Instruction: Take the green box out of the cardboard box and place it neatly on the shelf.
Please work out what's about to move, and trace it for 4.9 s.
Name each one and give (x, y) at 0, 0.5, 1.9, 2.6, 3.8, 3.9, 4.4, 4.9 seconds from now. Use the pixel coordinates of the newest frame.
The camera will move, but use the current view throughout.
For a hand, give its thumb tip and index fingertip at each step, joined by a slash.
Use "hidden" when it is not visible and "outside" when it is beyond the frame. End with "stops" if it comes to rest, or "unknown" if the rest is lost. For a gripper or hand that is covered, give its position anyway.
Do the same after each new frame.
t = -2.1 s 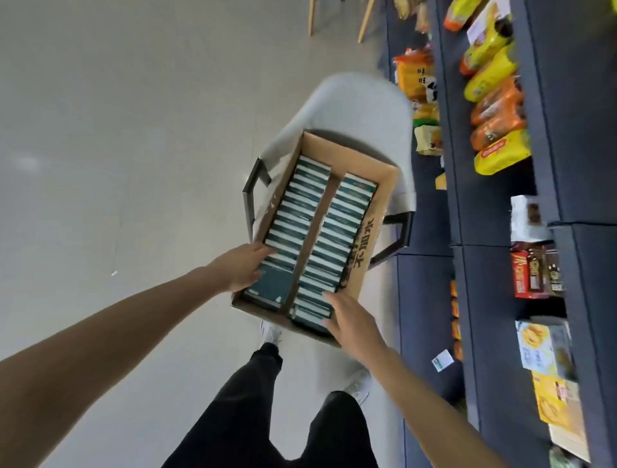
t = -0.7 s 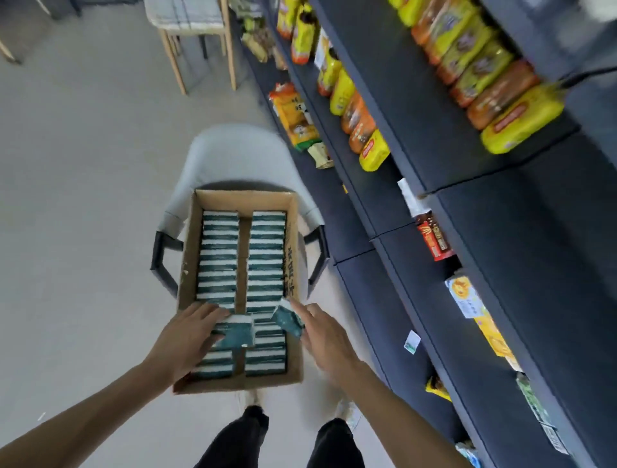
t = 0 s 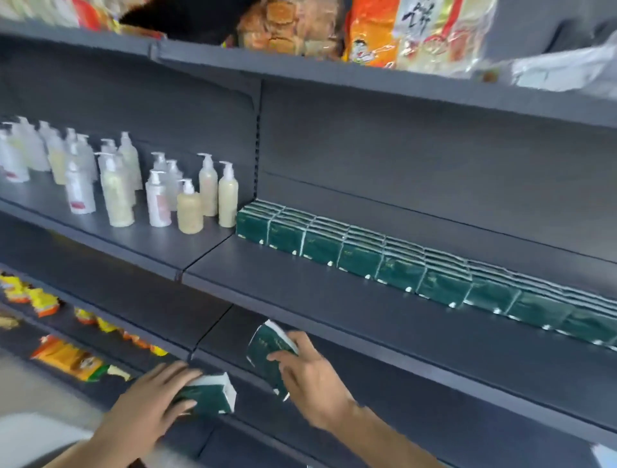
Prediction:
green box with white edges: (207, 396) (388, 327) (507, 305) (492, 303) (487, 304) stops
green box with white edges: (270, 357) (481, 318) outside outside (571, 309) (573, 308) (604, 309) (604, 309)
left hand: (193, 396)/(194, 381) (392, 332)/(391, 306) (508, 313)/(512, 293) (500, 298)/(504, 289) (497, 296)/(500, 282) (500, 295)/(503, 283) (511, 294)/(508, 269) (459, 287)/(454, 255)
right hand: (279, 372)/(266, 363) (473, 326)/(465, 285) outside outside (550, 326)/(547, 301) (551, 326)/(548, 300) (559, 304)/(556, 284) (494, 289)/(489, 261)

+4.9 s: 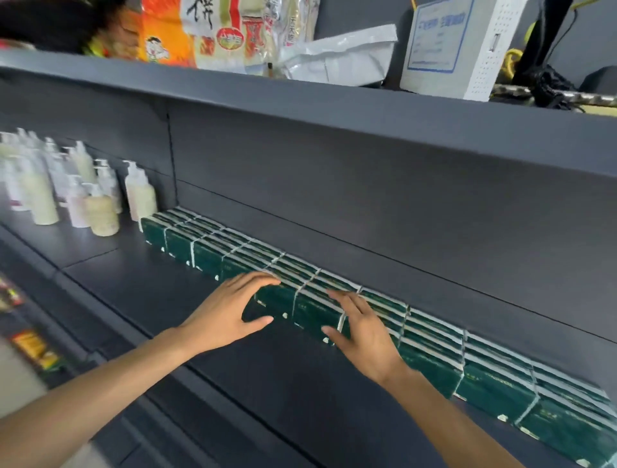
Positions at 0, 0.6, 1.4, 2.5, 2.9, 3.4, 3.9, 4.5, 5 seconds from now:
green box with white edges: hidden hidden hidden outside outside outside outside outside (30, 343)
green box with white edges: hidden hidden hidden outside outside outside outside outside (97, 348)
left hand: (273, 316)/(279, 277) outside outside outside outside outside outside outside (4, 344)/(36, 311)
right hand: (325, 324)/(330, 289) (63, 343)/(68, 297) outside outside outside outside outside outside (116, 349)/(113, 323)

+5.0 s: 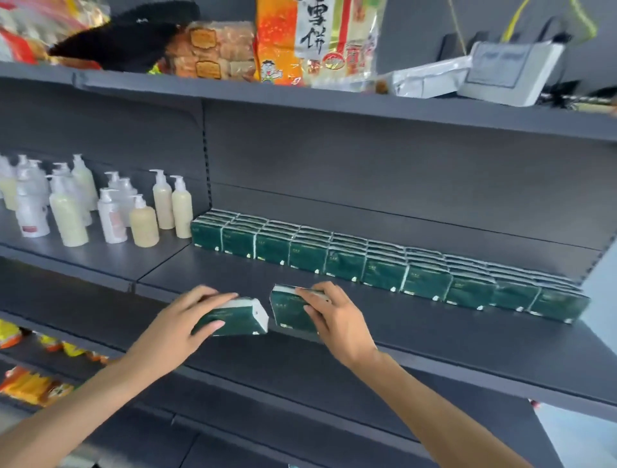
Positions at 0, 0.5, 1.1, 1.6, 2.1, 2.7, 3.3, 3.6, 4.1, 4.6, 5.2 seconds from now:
green box with white edges: (237, 317) (365, 287) (438, 284) (505, 291) (533, 303) (526, 300) (523, 299) (525, 299) stops
green box with white edges: (295, 309) (425, 302) (521, 304) (575, 308) (599, 312) (597, 309) (578, 306) (574, 308) (570, 307) (584, 303) (584, 303)
left hand: (223, 320)/(234, 293) (356, 286)/(366, 260) (432, 279)/(445, 265) (498, 289)/(506, 273) (529, 302)/(532, 287) (516, 303)/(519, 282) (515, 302)/(514, 286) (518, 300)/(516, 286) (518, 300)/(518, 286) (509, 288)/(510, 270) (413, 275)/(406, 244)
right hand: (311, 306)/(300, 289) (437, 304)/(432, 286) (539, 307)/(533, 291) (591, 310)/(582, 295) (615, 313)/(606, 300) (608, 312)/(599, 299) (587, 311)/(578, 298) (582, 323)/(577, 298) (572, 319)/(569, 297) (558, 289)/(559, 271) (440, 276)/(435, 252)

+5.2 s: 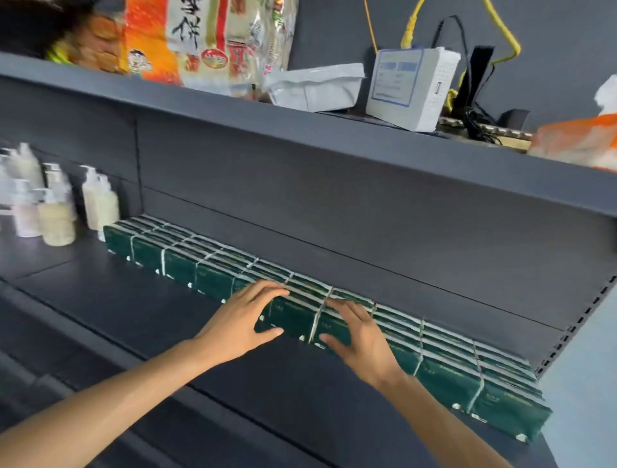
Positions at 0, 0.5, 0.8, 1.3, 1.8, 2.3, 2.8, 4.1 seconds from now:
left hand: (285, 328)/(288, 287) (0, 368)/(9, 319) outside outside outside outside outside outside
right hand: (322, 335)/(327, 301) (78, 362)/(86, 313) outside outside outside outside outside outside

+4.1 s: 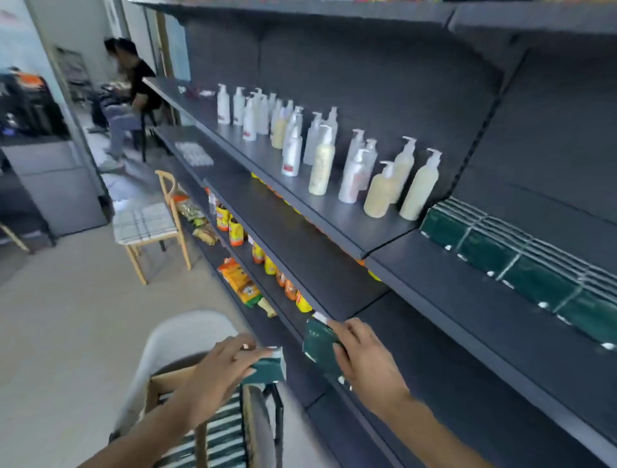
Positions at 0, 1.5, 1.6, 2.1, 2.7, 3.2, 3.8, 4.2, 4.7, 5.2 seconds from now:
green box with white edges: (263, 367) (449, 234) (447, 234) (446, 234) (445, 235) (446, 234) (445, 235) (439, 233) stops
green box with white edges: (324, 347) (527, 280) (522, 275) (502, 260) (491, 244) (480, 252) (479, 252) (482, 256) stops
left hand: (254, 368)/(274, 350) (453, 229)/(462, 221) (450, 229)/(460, 222) (447, 232)/(456, 221) (444, 233)/(455, 219) (445, 234)/(458, 218) (440, 232)/(451, 215) (450, 226)/(463, 207) (480, 239)/(495, 213) (414, 279)/(417, 242)
right hand: (338, 343)/(329, 322) (547, 278)/(538, 257) (539, 273)/(534, 251) (517, 260)/(514, 240) (507, 244)/(503, 227) (488, 258)/(495, 237) (484, 259)/(494, 238) (498, 250)/(506, 229) (543, 254)/(548, 225) (475, 282)/(469, 243)

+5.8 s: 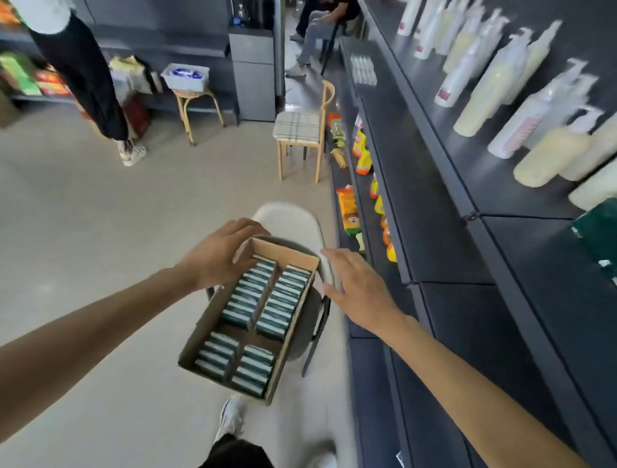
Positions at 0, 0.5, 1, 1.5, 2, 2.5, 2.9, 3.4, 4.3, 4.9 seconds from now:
green box with white edges: (235, 319) (235, 319) (235, 319) (241, 321) (243, 295) (282, 227) (401, 225) outside outside outside
green box with white edges: (271, 330) (271, 330) (271, 330) (263, 335) (268, 308) (323, 252) (471, 260) outside outside outside
left hand: (257, 260)/(266, 234) (220, 307)/(232, 297) (226, 327)/(237, 312) (228, 324)/(235, 316) (231, 298)/(245, 284) (279, 222)/(294, 212) (392, 213)/(419, 204) outside outside outside
right hand: (322, 283)/(323, 250) (265, 327)/(267, 313) (263, 341)/(268, 326) (266, 340)/(270, 332) (269, 308)/(276, 298) (319, 249)/(329, 236) (480, 261)/(499, 237) outside outside outside

